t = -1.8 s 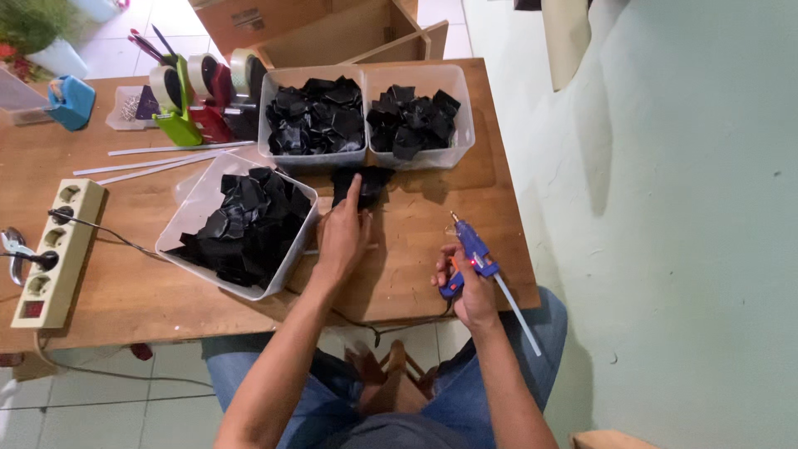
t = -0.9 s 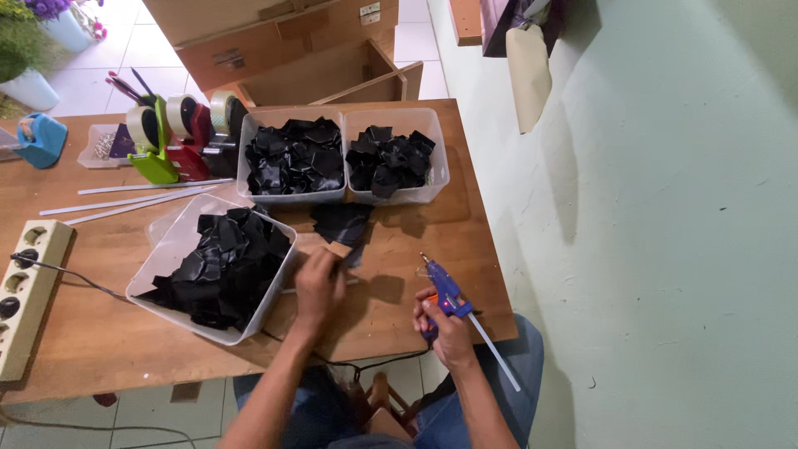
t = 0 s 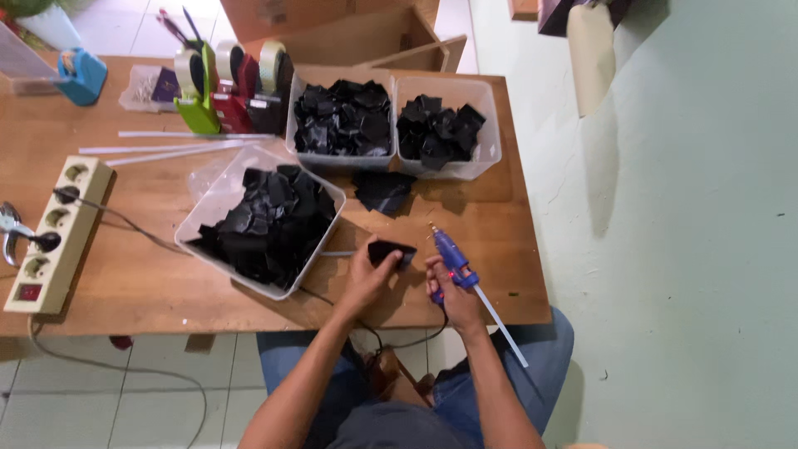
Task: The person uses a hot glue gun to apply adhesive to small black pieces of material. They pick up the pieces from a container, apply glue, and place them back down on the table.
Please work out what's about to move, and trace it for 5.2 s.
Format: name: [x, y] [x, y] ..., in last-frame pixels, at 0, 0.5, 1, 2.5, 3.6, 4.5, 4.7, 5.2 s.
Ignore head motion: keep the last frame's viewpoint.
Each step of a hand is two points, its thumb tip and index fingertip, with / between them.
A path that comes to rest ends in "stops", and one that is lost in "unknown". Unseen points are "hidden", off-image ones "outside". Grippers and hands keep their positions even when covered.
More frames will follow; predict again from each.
blue hot glue gun: [454, 259] [445, 275] [437, 273] [452, 257] stops
black fabric piece: [391, 254] [390, 253] [385, 254] [408, 273] stops
left hand: [399, 254]/[394, 249] [394, 250]/[394, 240] [391, 250]/[392, 243] [408, 257]/[410, 269] [416, 266]/[417, 263] stops
right hand: [435, 260]/[424, 264] [439, 277]/[428, 284] [426, 272]/[421, 292] [425, 268]/[422, 260] stops

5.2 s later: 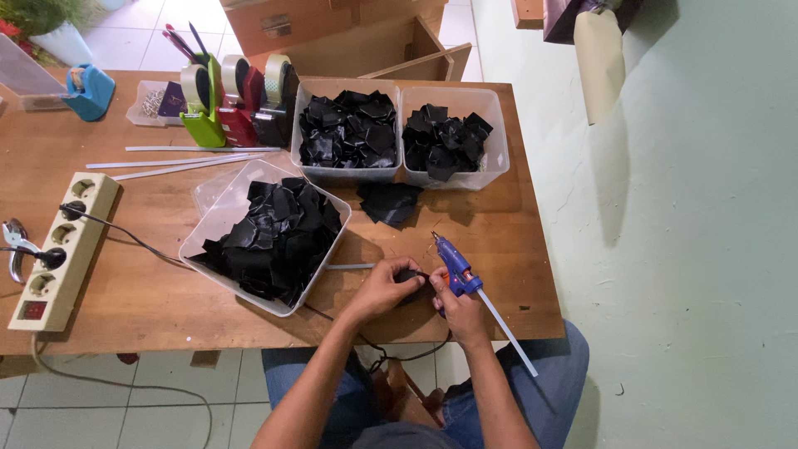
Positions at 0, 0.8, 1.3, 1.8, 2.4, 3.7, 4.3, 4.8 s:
blue hot glue gun: [456, 267] [459, 268] [453, 266] [463, 279] [437, 285] [444, 253] [435, 264] [444, 254]
left hand: [423, 280]/[421, 277] [425, 276]/[428, 273] [421, 279]/[426, 276] [399, 254]/[405, 251] [396, 254]/[405, 248] [411, 271]/[418, 270] [412, 261]/[411, 276] [412, 270]/[416, 275]
right hand: [432, 276]/[433, 275] [434, 276]/[435, 276] [432, 277]/[431, 278] [454, 288]/[441, 284] [426, 290]/[423, 302] [418, 264]/[417, 258] [415, 266]/[408, 261] [416, 266]/[416, 259]

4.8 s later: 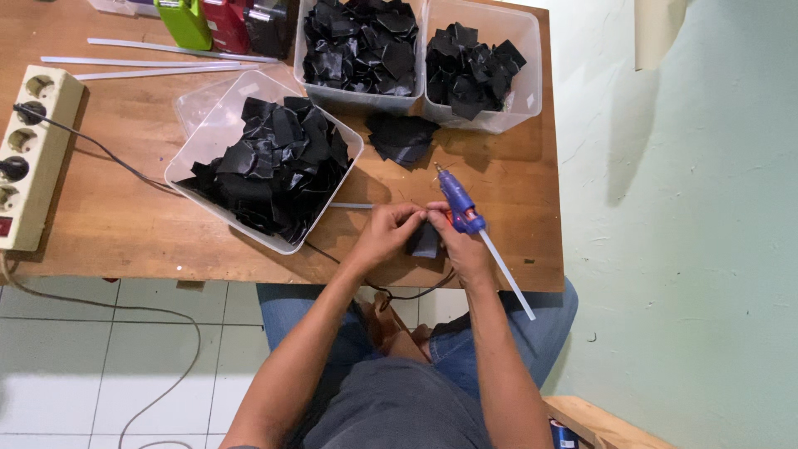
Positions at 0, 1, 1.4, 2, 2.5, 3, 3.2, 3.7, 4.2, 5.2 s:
blue hot glue gun: [459, 202] [455, 210] [461, 211] [465, 212] [463, 211] [464, 212] [462, 213] [467, 209] [473, 210] [480, 208]
black fabric piece: [424, 238] [419, 226] [420, 224] [423, 224] [422, 224] [421, 225] [422, 228] [426, 231] [430, 222] [421, 205]
left hand: [423, 216]/[427, 221] [419, 203]/[422, 202] [409, 199]/[415, 207] [410, 203]/[416, 209] [408, 198]/[416, 207] [414, 198]/[417, 204] [427, 209]/[425, 209] [425, 208]/[424, 209] stops
right hand: [427, 212]/[427, 204] [428, 226]/[437, 227] [440, 231]/[444, 241] [431, 223]/[440, 247] [429, 227]/[436, 246] [429, 224]/[438, 244] [430, 216]/[440, 238] [431, 224]/[435, 233] [440, 222]/[444, 202] [445, 222]/[450, 207]

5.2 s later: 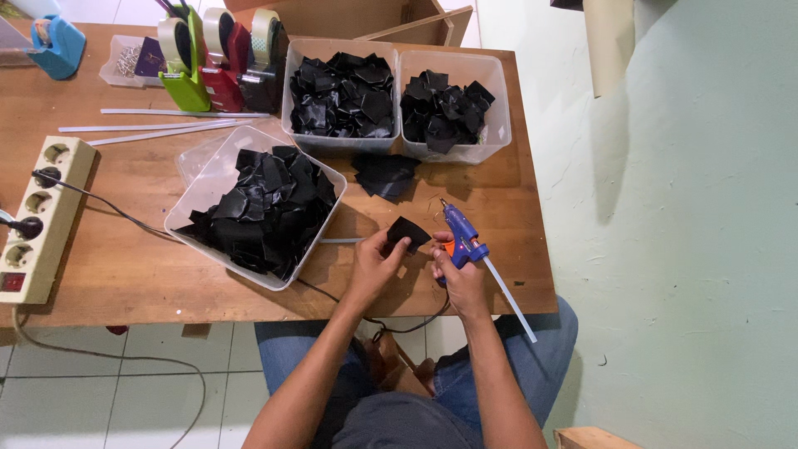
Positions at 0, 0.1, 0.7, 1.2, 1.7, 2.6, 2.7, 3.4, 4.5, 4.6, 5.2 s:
black fabric piece: [407, 236] [407, 236] [404, 235] [403, 236] [402, 238] [419, 249] stops
left hand: [409, 241]/[408, 244] [409, 240]/[409, 244] [404, 241]/[404, 237] [401, 241]/[401, 236] [405, 242]/[403, 255] [417, 249]/[410, 263] [416, 248]/[409, 261] stops

